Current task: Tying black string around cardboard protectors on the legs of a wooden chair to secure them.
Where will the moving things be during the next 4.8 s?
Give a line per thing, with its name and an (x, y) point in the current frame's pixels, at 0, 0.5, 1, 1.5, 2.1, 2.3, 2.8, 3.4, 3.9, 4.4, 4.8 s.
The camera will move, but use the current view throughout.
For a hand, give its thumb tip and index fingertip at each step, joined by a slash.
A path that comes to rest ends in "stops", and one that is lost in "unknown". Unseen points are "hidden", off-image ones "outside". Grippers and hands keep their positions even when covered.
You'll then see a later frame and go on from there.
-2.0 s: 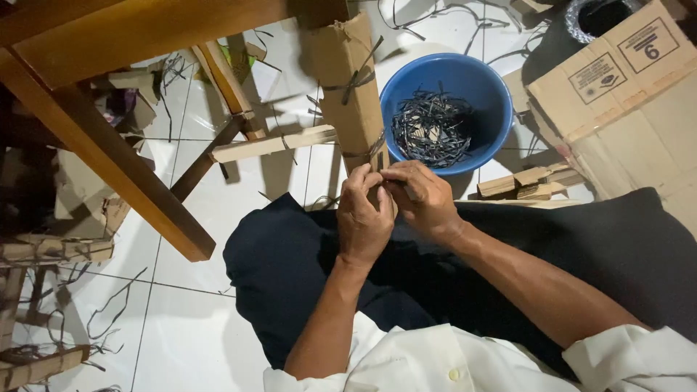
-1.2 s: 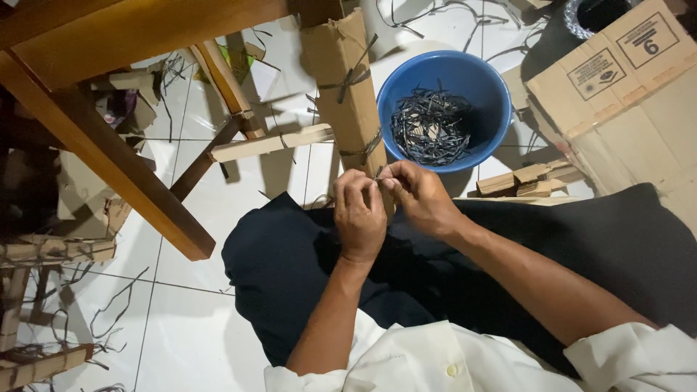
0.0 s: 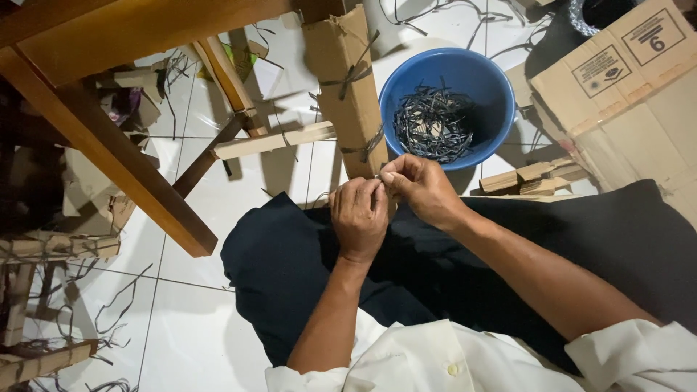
left hand: (377, 184)/(378, 183) (376, 184)/(376, 183) (372, 188)/(372, 187) (378, 182)/(380, 171) (388, 174)/(386, 173) (382, 169)/(380, 170) (367, 180)/(366, 178) (375, 179)/(380, 175) (368, 184)/(370, 182) (370, 180)/(373, 184) (357, 180)/(361, 188)
right hand: (381, 175)/(382, 175) (384, 170)/(385, 179) (387, 166)/(387, 177) (386, 166)/(387, 175) (389, 166)/(388, 175) (388, 164)/(387, 173) (387, 165)/(387, 175) (401, 158)/(386, 170) (390, 166)/(387, 181) (397, 152)/(395, 167) (374, 205)/(378, 216)

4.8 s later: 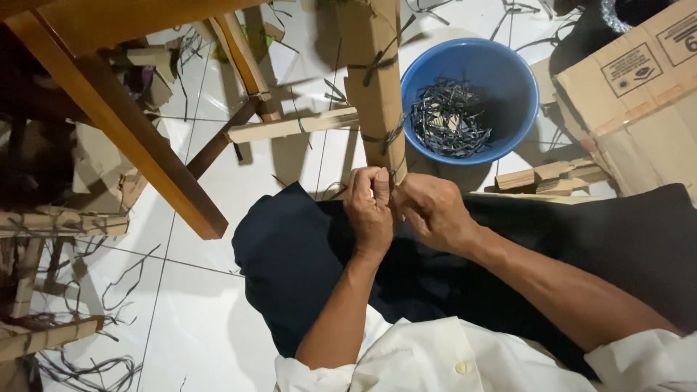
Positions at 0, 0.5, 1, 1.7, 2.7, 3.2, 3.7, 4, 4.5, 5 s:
black string: (393, 174) (397, 167) (410, 160) (419, 166) (411, 164) (403, 162) (401, 159) (400, 157) (401, 166) (401, 165)
left hand: (380, 169)/(382, 178) (374, 168)/(379, 182) (405, 164)/(406, 173) (411, 169)/(414, 165) (408, 169)/(416, 164) (403, 166)/(392, 147) (404, 175)/(391, 144) (401, 175)/(390, 139) (397, 175)/(386, 146) (393, 174)/(396, 171)
right hand: (395, 196)/(398, 208) (409, 150)/(418, 162) (421, 161)/(428, 169) (427, 175)/(425, 173) (412, 157)/(410, 166) (412, 167)/(408, 157) (414, 161)/(406, 158) (411, 165)/(403, 159) (405, 168)/(403, 167) (406, 172)/(403, 171)

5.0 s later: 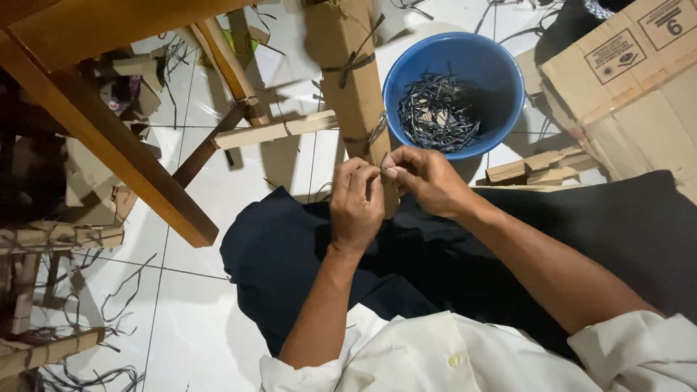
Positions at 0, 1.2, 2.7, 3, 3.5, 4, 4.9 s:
wooden chair: (161, 19) (161, 19) (161, 19) outside (154, 9) (148, 1) (145, 0)
left hand: (375, 174)/(377, 171) (378, 174)/(379, 173) (376, 175)/(347, 165) (388, 172)/(353, 159) (377, 163)/(360, 159) (362, 165)/(361, 164) (357, 180)/(367, 181)
right hand: (388, 171)/(386, 171) (385, 169)/(387, 169) (392, 166)/(390, 150) (391, 175)/(380, 161) (393, 170)/(388, 159) (386, 163)/(378, 146) (382, 164)/(377, 147)

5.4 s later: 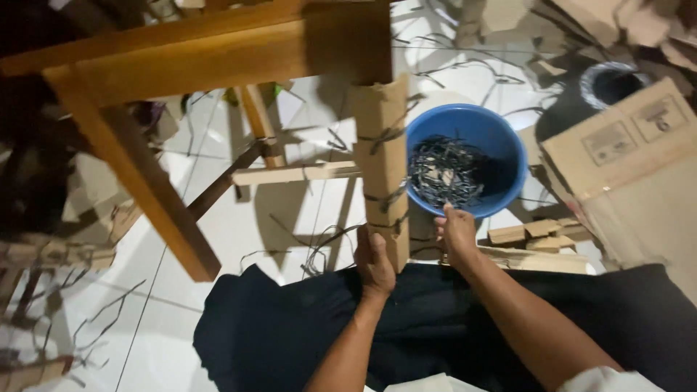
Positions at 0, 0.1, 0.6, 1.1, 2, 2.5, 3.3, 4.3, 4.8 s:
wooden chair: (223, 63) (220, 61) (228, 57) (262, 57) (266, 64) (292, 64) (292, 56) (315, 40) (294, 50)
blue plastic bucket of strings: (463, 161) (462, 159) (467, 151) (503, 126) stops
torn cardboard protector: (531, 232) (531, 232) (531, 232) (531, 232) (531, 232) (531, 232) (531, 232) (531, 232) (551, 226)
black string: (395, 225) (392, 226) (388, 227) (420, 222) hidden hidden (486, 199) (490, 197) (496, 196)
left hand: (372, 233)/(377, 224) (371, 233)/(377, 226) (369, 234)/(372, 221) (421, 223)/(422, 223) (217, 210)/(166, 230) (242, 219)/(227, 225) (260, 215)/(220, 224) (259, 214)/(233, 217) (265, 219)/(237, 218)
right hand: (446, 205)/(444, 213) (458, 199)/(464, 207) (488, 199)/(486, 206) (444, 190)/(429, 187) (417, 192)/(457, 133) (444, 188)/(487, 131) (492, 202)/(515, 162) (566, 297)/(597, 281) (565, 225)/(562, 221)

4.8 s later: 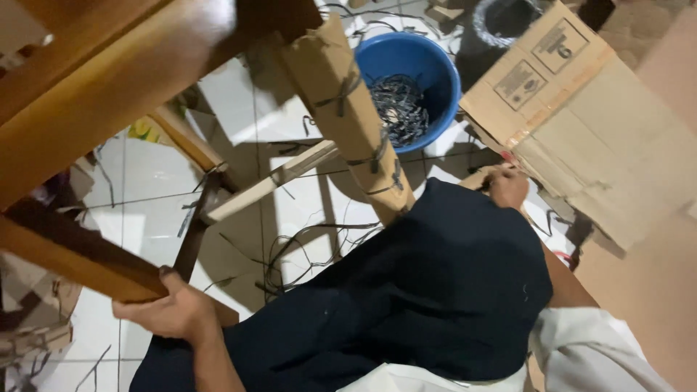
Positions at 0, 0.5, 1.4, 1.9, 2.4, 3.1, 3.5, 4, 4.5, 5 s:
wooden chair: (125, 87) (118, 103) (130, 88) (81, 118) stops
torn cardboard protector: (481, 177) (485, 170) (305, 198) (152, 333) (97, 312) (104, 299) (122, 292) (124, 293) (114, 293) (104, 286)
black string: (395, 180) (394, 188) (383, 196) (375, 203) stops
left hand: (161, 277)/(122, 291) (162, 291)/(116, 304) (127, 296)/(89, 302) (102, 324)/(137, 281) (44, 323)/(57, 324) (71, 321)/(66, 321) (131, 333)/(128, 319) (136, 330)/(137, 317) (107, 337)/(82, 335) (85, 322)/(58, 313)
right hand: (492, 174)/(490, 169) (528, 162)/(525, 165) (351, 220)/(337, 207) (158, 355)/(143, 354) (115, 321)/(129, 305) (124, 286)/(131, 285) (142, 276)/(145, 279) (141, 276)/(144, 284) (146, 271)/(149, 280) (145, 272)/(143, 278)

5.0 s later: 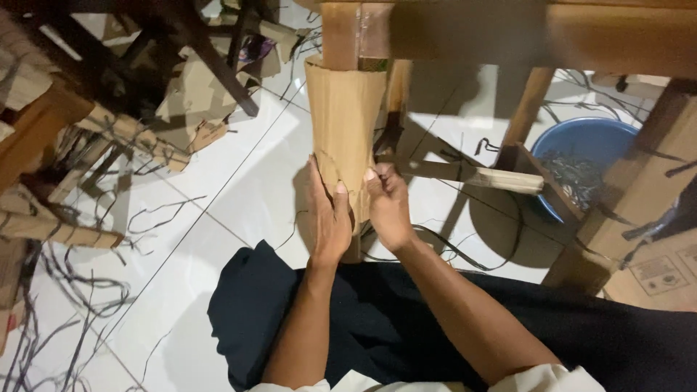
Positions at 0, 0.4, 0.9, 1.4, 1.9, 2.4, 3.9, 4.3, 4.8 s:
blue plastic bucket of strings: (586, 172) (586, 172) (586, 172) (661, 183) outside outside (435, 240) stops
torn cardboard protector: (345, 158) (334, 158) (332, 155) (325, 153) (337, 152) (334, 156) (329, 134) (330, 143) (331, 136)
left hand: (336, 175)/(307, 153) (356, 177)/(325, 164) (352, 178)/(322, 170) (348, 173)/(316, 165) (355, 172)/(330, 171) (352, 177)/(329, 175) (347, 157)/(315, 134) (346, 158)/(317, 138) (347, 157)/(311, 129)
right hand: (370, 169)/(363, 173) (450, 230)/(426, 213) (626, 246)/(620, 251) (597, 228)/(593, 238) outside outside (480, 274)/(503, 259) (427, 265)/(425, 265) (424, 260)/(421, 252)

